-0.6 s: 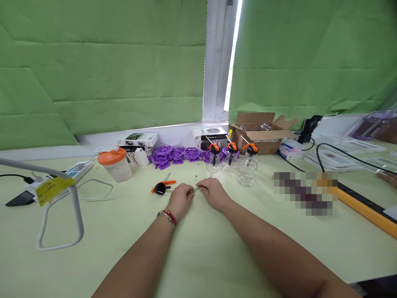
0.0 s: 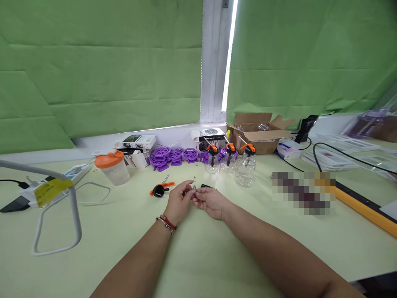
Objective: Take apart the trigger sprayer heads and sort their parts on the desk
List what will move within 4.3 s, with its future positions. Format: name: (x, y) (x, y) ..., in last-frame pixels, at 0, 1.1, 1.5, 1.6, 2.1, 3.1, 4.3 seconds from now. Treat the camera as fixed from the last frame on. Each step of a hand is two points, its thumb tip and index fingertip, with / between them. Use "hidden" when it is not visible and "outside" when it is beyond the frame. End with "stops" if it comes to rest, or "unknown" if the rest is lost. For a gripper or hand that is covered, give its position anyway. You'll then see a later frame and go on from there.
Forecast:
small metal spring: (193, 191) (188, 185) (189, 187) (189, 187) hidden hidden (195, 183)
left hand: (193, 191)/(195, 183) (188, 187)/(185, 190) (189, 190)/(187, 193) (189, 191)/(189, 189) (197, 198)/(200, 197) (195, 193)/(199, 194) (198, 198)/(203, 196)
right hand: (193, 194)/(193, 194) (206, 183)/(203, 183) (205, 188)/(201, 189) (204, 188)/(200, 190) (203, 188)/(201, 189) (198, 184)/(196, 183) (201, 184)/(200, 183)

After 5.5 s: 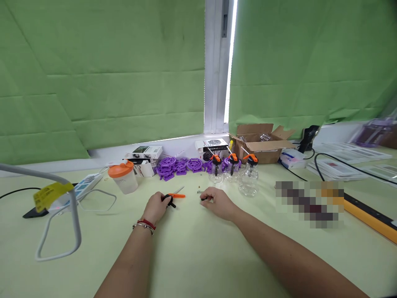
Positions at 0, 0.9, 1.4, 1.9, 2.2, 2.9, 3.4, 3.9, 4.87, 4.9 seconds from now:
black L-shaped pump tube: (203, 199) (213, 198) stops
black sprayer cap with metal spout: (167, 199) (200, 216) (196, 204) (196, 207) (193, 206) (195, 206) (196, 203) (194, 207) (194, 198) (194, 198)
orange trigger lever: (176, 195) (198, 206) (196, 195) (197, 198) (194, 196) (192, 198) (195, 195) (194, 199) (191, 191) (191, 191)
left hand: (171, 196)/(167, 201) (199, 211)/(201, 210) (192, 201)/(194, 202) (196, 204)/(193, 207) (193, 200)/(191, 206) (193, 202)/(189, 200) (188, 196)/(189, 200) (191, 199)/(191, 204) (200, 206)/(189, 191) (200, 206)/(189, 191)
right hand: (203, 203)/(201, 200) (198, 205)/(199, 207) (199, 209)/(202, 208) (202, 206)/(203, 209) (200, 204)/(201, 208) (199, 216)/(197, 214) (200, 213)/(197, 211) (200, 212)/(196, 212) (202, 206)/(197, 203) (202, 206)/(197, 204)

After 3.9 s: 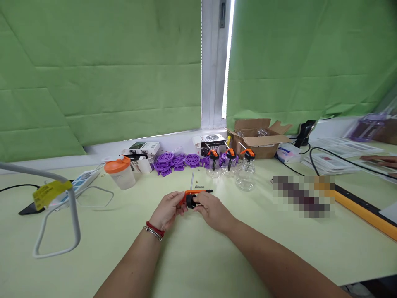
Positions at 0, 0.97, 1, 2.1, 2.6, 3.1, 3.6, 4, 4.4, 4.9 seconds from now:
black sprayer cap with metal spout: (191, 200) (191, 192) (191, 192) (186, 193) (190, 193) (190, 193) (195, 201) (198, 201) (198, 209) (188, 212)
orange trigger lever: (191, 193) (188, 185) (188, 185) (188, 186) (197, 186) (193, 187) (195, 196) (206, 202) (206, 211) (197, 215)
thin metal piston rod: hidden hidden hidden hidden hidden hidden hidden (191, 208) (199, 195) (196, 193)
left hand: (188, 193)/(188, 198) (197, 200)/(186, 186) (196, 200)/(185, 185) (191, 194)/(191, 186) (193, 194)/(195, 186) (186, 190)/(188, 183) (197, 203)/(194, 193) (194, 218)/(198, 194) (198, 217)/(198, 204) (189, 217)/(193, 206)
right hand: (197, 206)/(193, 205) (198, 199)/(194, 197) (198, 199)/(194, 198) (201, 197)/(198, 193) (205, 193)/(208, 200) (202, 193)/(201, 194) (201, 200)/(193, 191) (204, 195)/(199, 193) (199, 197)/(198, 200) (199, 183)/(199, 189)

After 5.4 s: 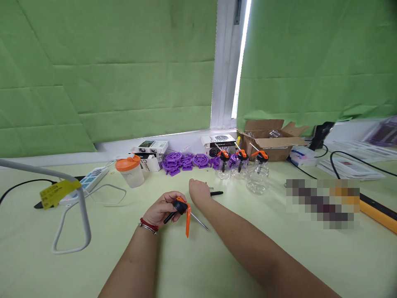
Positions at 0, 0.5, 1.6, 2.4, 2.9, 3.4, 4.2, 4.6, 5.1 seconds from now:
black sprayer cap with metal spout: (180, 207) (183, 195) (150, 187) (143, 197) (142, 199) stops
orange trigger lever: (188, 213) (196, 197) (169, 192) (179, 188) stops
black sprayer head with orange trigger: (225, 156) (225, 156) (225, 156) (225, 156) (225, 156) (225, 156) (229, 148) (228, 193) (226, 197)
clear plastic bottle: (223, 172) (223, 172) (223, 172) (223, 172) (223, 172) (223, 172) (228, 168) (242, 235) (245, 230)
clear plastic bottle: (257, 180) (257, 180) (257, 180) (257, 180) (259, 179) (263, 179) (267, 180) stops
small brass nozzle tip: hidden hidden hidden hidden hidden hidden hidden (185, 195) (196, 197)
left hand: (178, 208)/(184, 201) (184, 198)/(185, 188) (148, 185)/(152, 184) (147, 191)/(144, 200) (150, 186)/(137, 193) (164, 186)/(157, 184) (171, 185)/(165, 180) (196, 193)/(193, 181) (197, 198)/(199, 201)
right hand: (195, 188)/(191, 187) (200, 200)/(202, 208) (175, 189)/(172, 190) (238, 187)/(236, 185) (255, 173)/(270, 163) (254, 176)/(273, 163) (226, 155)/(229, 145) (232, 201)/(221, 186) (230, 193)/(227, 202)

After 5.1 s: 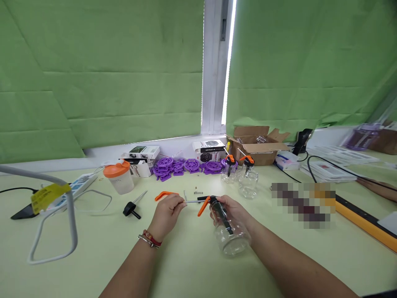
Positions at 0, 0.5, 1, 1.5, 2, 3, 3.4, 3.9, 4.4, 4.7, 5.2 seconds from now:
black sprayer head with orange trigger: (213, 202) (213, 200) (213, 200) (213, 200) (224, 192) (222, 193) (212, 203) (194, 201) (191, 203) (183, 201) (177, 210)
clear plastic bottle: (230, 233) (227, 235) (227, 232) (227, 234) (234, 221) (233, 222) (210, 226) (201, 240) (201, 240) (201, 230) (202, 223)
small brass nozzle tip: (184, 202) (186, 202) (185, 202) (184, 202) hidden hidden (195, 188) stops
left hand: (185, 203)/(187, 206) (187, 201)/(187, 205) (188, 199)/(184, 206) (186, 197)/(183, 208) (186, 192)/(187, 196) (201, 185)/(203, 183) (215, 228)/(212, 197) (197, 215)/(200, 199) (194, 208)/(196, 196) (184, 201)/(188, 196) (181, 197)/(179, 210)
right hand: (217, 198)/(214, 207) (216, 202)/(210, 199) (215, 201)/(212, 203) (215, 202)/(210, 200) (224, 192)/(220, 191) (222, 198)/(219, 189) (205, 214)/(214, 199) (218, 195)/(220, 194) (211, 202)/(210, 208) (209, 210)/(204, 206) (203, 234)/(200, 211)

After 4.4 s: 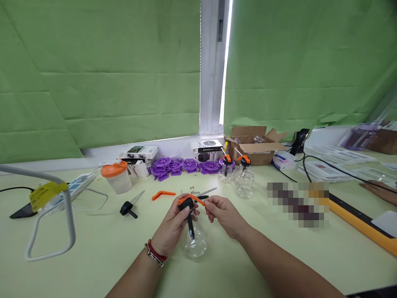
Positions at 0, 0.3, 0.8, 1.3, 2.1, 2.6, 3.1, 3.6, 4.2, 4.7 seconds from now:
black sprayer head with orange trigger: (187, 203) (178, 201) (172, 210) (167, 206) (172, 207) (167, 206) (172, 207) (180, 211) (185, 207) (190, 200)
clear plastic bottle: (194, 238) (195, 229) (196, 222) (191, 212) (196, 214) (232, 194) (233, 187) stops
left hand: (189, 208)/(191, 196) (179, 200)/(184, 196) (177, 196)/(174, 210) (168, 194)/(170, 205) (172, 195)/(173, 207) (163, 192)/(165, 204) (171, 195)/(172, 205) (181, 200)/(182, 208) (186, 205)/(187, 204) (186, 204)/(186, 195)
right hand: (206, 201)/(205, 208) (204, 209)/(199, 206) (197, 233)/(196, 211) (202, 223)/(197, 198) (204, 226)/(196, 204) (227, 205)/(237, 192) (234, 198)/(243, 184) (188, 211)/(190, 217) (195, 209)/(199, 218) (196, 205)/(197, 216)

